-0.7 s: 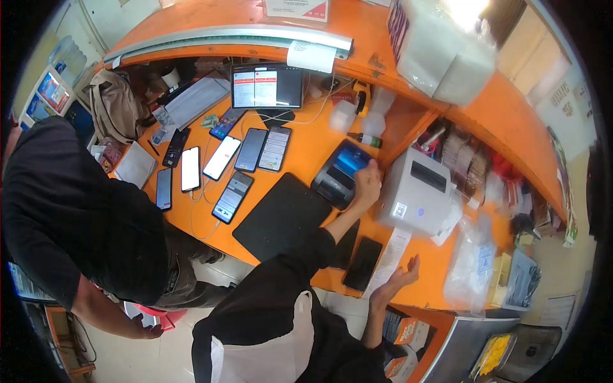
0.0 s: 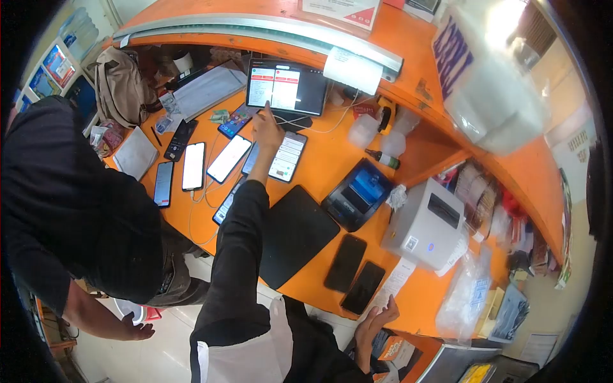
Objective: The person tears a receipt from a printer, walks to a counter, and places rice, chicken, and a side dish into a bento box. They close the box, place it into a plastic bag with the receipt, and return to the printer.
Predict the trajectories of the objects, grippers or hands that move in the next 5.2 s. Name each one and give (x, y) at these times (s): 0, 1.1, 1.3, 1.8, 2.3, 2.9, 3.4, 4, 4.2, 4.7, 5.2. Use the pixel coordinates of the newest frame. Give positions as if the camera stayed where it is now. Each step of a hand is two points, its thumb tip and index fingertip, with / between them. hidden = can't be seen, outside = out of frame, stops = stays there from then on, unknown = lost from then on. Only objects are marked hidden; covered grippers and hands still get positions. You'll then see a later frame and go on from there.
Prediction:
printed paper receipt: hidden hidden hidden (368, 190) (368, 190) (368, 190) (368, 190) (368, 190) (368, 190) (374, 184) (377, 175)
left hand: (278, 126)/(267, 103) (261, 109)/(262, 83) (260, 122)/(261, 98) (260, 113)/(260, 87) (289, 106)/(298, 82) (302, 135)/(307, 123) (359, 211)/(383, 178) (358, 210)/(371, 167) (358, 209)/(367, 177) (371, 184)/(378, 174) (380, 166)/(383, 161)
right hand: (377, 307)/(392, 298) (372, 295)/(388, 289) (374, 294)/(390, 289) (375, 293)/(391, 289) (378, 296)/(394, 292) (382, 301)/(397, 297) (381, 299)/(385, 292) (398, 315)/(403, 310) (394, 314)/(400, 307) (385, 309)/(391, 302) (373, 299)/(376, 292)

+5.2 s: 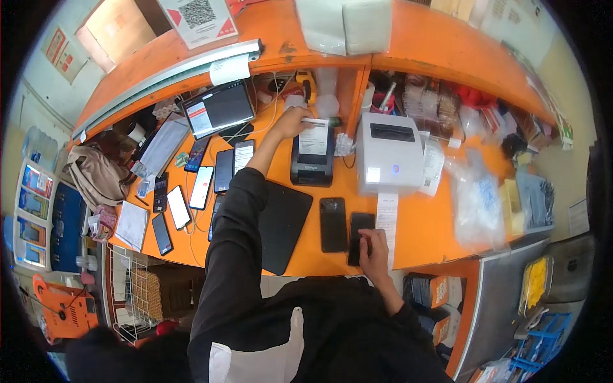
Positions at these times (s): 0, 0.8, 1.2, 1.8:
left hand: (311, 127)/(312, 122) (312, 119)/(312, 115) (312, 115)/(313, 110) (312, 107)/(312, 102)
right hand: (364, 241)/(362, 232) (357, 227)/(355, 218) (345, 215)/(343, 208) (330, 180)/(326, 163)

